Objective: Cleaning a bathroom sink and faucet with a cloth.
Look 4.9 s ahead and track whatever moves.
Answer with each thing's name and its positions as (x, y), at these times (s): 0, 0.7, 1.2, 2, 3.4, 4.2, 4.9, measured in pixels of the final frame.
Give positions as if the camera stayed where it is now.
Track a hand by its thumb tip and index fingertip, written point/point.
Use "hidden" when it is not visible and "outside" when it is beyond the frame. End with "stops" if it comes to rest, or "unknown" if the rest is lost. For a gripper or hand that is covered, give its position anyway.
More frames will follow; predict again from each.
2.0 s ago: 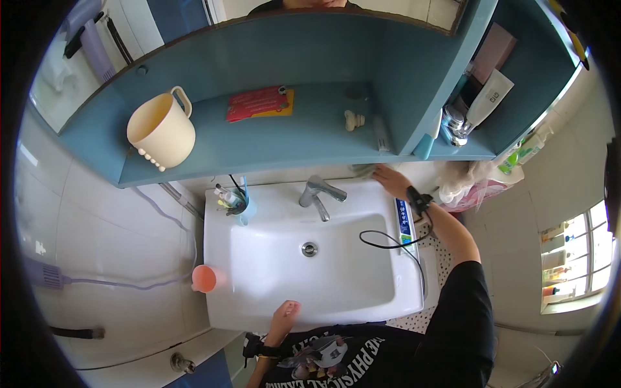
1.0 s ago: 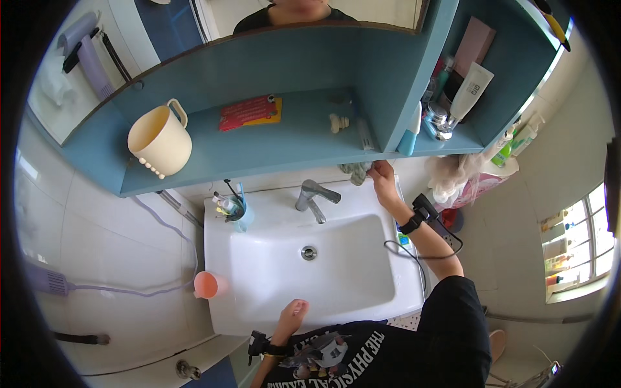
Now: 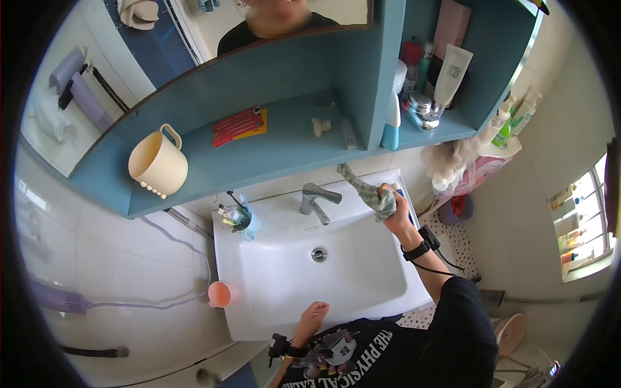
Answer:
grey-green cleaning cloth: (373, 195) (339, 174) (347, 171) (344, 277) (361, 165) (389, 163) (386, 167)
left hand: (327, 309)/(328, 307) (330, 308)/(330, 307) (331, 309)/(330, 307) (341, 289)/(339, 283) (313, 300)/(318, 300) (304, 306)/(309, 305) (307, 309)/(313, 308)
right hand: (386, 193)/(382, 191) (341, 172)/(343, 171) (344, 164)/(346, 164) (343, 251)/(337, 254) (363, 167)/(362, 159) (384, 167)/(388, 160) (394, 162)/(396, 164)

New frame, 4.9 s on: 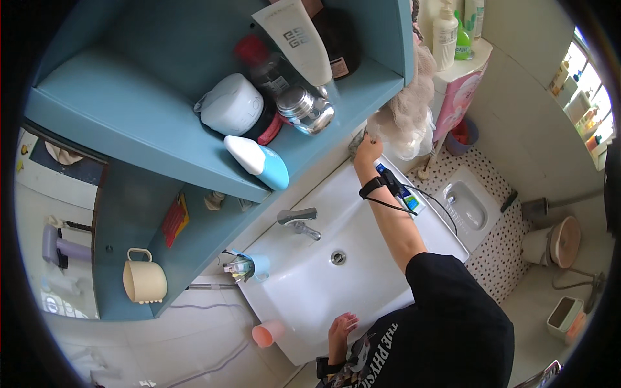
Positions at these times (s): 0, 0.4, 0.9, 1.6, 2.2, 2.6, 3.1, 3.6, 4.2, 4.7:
grey-green cleaning cloth: (357, 145) (327, 174) (310, 199) hidden hidden hidden hidden hidden hidden (292, 208)
chrome faucet lever: (298, 214) (298, 214) (298, 214) (298, 214) (298, 214) (298, 214) (288, 231) (284, 239) (278, 252) (278, 252)
left hand: (343, 318)/(349, 314) (345, 311)/(351, 307) (346, 325)/(352, 320) (351, 318)/(357, 314) (336, 254)/(322, 240) (329, 249)/(315, 233) (326, 260)/(309, 242) (326, 266)/(308, 248) stops
right hand: (363, 135)/(366, 135) (326, 172)/(331, 172) (308, 210)/(297, 197) (329, 198)/(311, 193) (326, 192)/(306, 185) (314, 198)/(300, 195) (304, 205)/(290, 203) unknown

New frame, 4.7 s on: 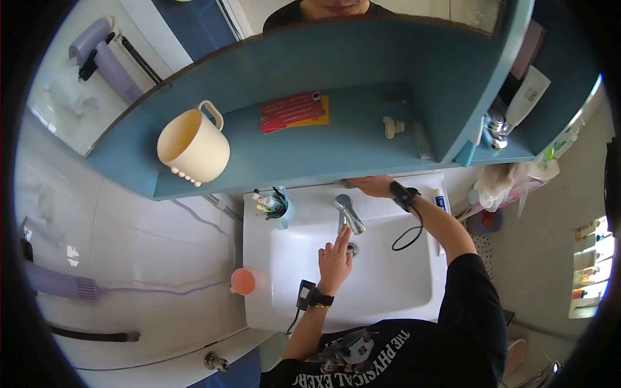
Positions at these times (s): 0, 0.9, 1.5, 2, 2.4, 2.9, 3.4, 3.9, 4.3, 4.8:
grey-green cleaning cloth: (347, 183) (411, 176) (397, 223) (407, 238) (395, 264) (395, 277) (388, 298) (390, 295) (381, 290) (386, 291)
pink plastic mug: (247, 281) (247, 281) (247, 281) (252, 274) (278, 285) (344, 257) (389, 267) (383, 272) (312, 191) (300, 124)
left hand: (348, 255)/(347, 228) (358, 281)/(351, 260) (241, 299)/(227, 292) (251, 287)/(250, 289) (269, 300)/(266, 300) (323, 277)/(318, 272) (366, 275)/(365, 266) (362, 278)/(362, 269) (275, 249)/(271, 229) (258, 162)/(258, 141)
right hand: (362, 185)/(353, 181) (419, 178)/(417, 170) (402, 215)/(402, 210) (415, 235)/(413, 229) (403, 260)/(399, 254) (396, 272)/(397, 270) (382, 292)/(385, 264) (379, 294)/(375, 269) (379, 287)/(376, 281) (381, 286)/(380, 281)

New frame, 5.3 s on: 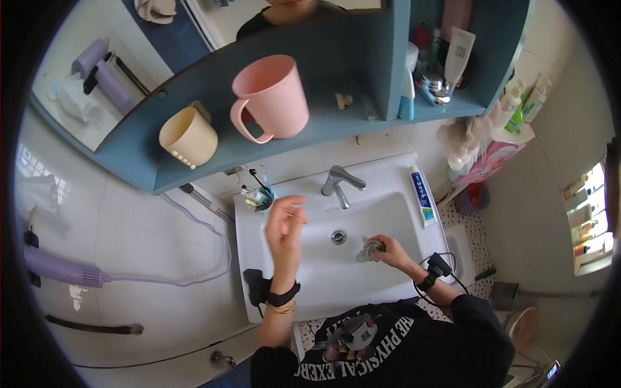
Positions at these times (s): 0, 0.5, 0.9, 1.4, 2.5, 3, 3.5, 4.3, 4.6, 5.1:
grey-green cleaning cloth: (371, 251) (371, 243) (356, 232) (345, 228) (347, 231) (341, 228) stops
left hand: (301, 210)/(301, 201) (342, 205)/(330, 195) (351, 190)/(356, 187) (333, 224)/(332, 220) (335, 223)/(352, 220) (328, 222)/(345, 218) (336, 239)/(332, 237) (335, 234)/(334, 231) (337, 224)/(345, 223) (334, 222)/(346, 223)
right hand: (372, 255)/(371, 244) (376, 224)/(372, 229) (361, 221)/(353, 222) (350, 220)/(344, 217) (344, 216)/(347, 221) (341, 219)/(342, 224) (344, 213)/(345, 216) (348, 228)/(348, 223) (344, 221)/(341, 220) (343, 226)/(347, 223)

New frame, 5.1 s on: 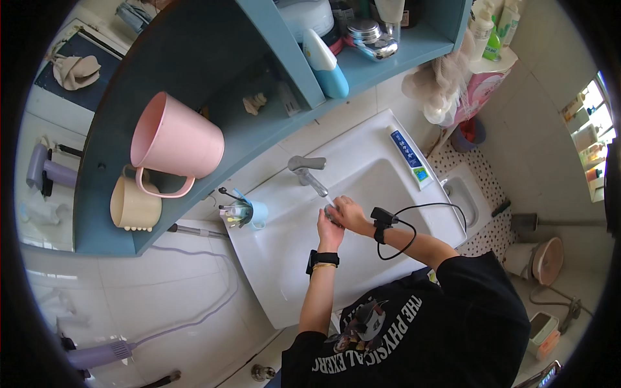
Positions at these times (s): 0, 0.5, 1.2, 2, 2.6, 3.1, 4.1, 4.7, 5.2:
grey-green cleaning cloth: (333, 214) (333, 217) (332, 212) (337, 218) (338, 220) (337, 214) (298, 180) (314, 170) (358, 138)
chrome faucet lever: (308, 163) (308, 163) (308, 163) (301, 167) (302, 183) (301, 174) (284, 201) stops
left hand: (321, 209)/(334, 204) (319, 211)/(337, 204) (312, 211)/(329, 205) (329, 188)/(321, 171) (328, 203)/(326, 190) (310, 190)/(303, 189) (282, 208)/(287, 217) stops
right hand: (331, 211)/(335, 205) (325, 208)/(331, 210) (327, 196)/(328, 206) (323, 204)/(318, 204) (324, 205)/(327, 216) (335, 207)/(332, 201) (301, 177)/(296, 175) (320, 173)/(313, 169) (365, 148)/(360, 142)

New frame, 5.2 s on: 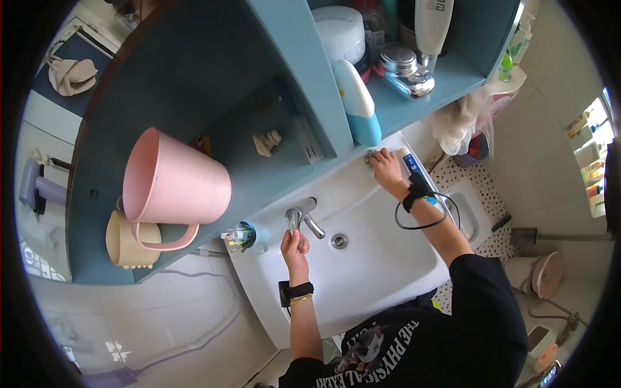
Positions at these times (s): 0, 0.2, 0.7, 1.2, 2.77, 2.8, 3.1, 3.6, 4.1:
grey-green cleaning cloth: (371, 158) (334, 181) (358, 166) (330, 182) (377, 164) stops
blue and white toothpaste tube: (413, 168) (413, 168) (413, 168) (413, 168) (413, 168) (413, 168) (418, 176) (367, 212) (361, 220)
right hand: (377, 168)/(372, 162) (338, 189)/(334, 184) (364, 174)/(358, 166) (332, 187)/(322, 181) (400, 172)/(407, 153) (405, 174)/(413, 153) (413, 179)/(420, 157) (364, 192)/(351, 198) (358, 199)/(340, 206)

